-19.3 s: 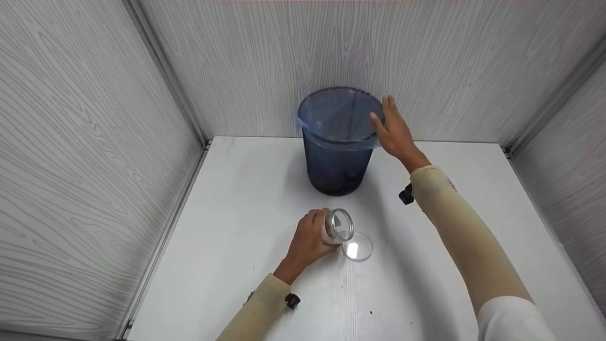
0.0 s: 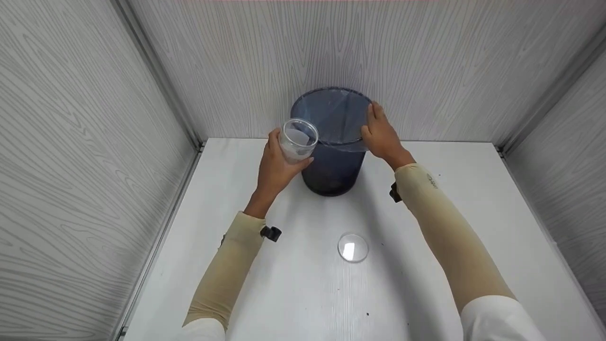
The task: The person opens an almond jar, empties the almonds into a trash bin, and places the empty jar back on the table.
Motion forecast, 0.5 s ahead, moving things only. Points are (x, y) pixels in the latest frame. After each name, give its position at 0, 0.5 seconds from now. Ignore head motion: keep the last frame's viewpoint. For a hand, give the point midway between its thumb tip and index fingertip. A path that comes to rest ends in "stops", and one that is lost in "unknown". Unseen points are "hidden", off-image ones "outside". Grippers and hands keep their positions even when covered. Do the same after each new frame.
clear almond jar: (297, 141) (298, 154)
left hand: (294, 140) (295, 152)

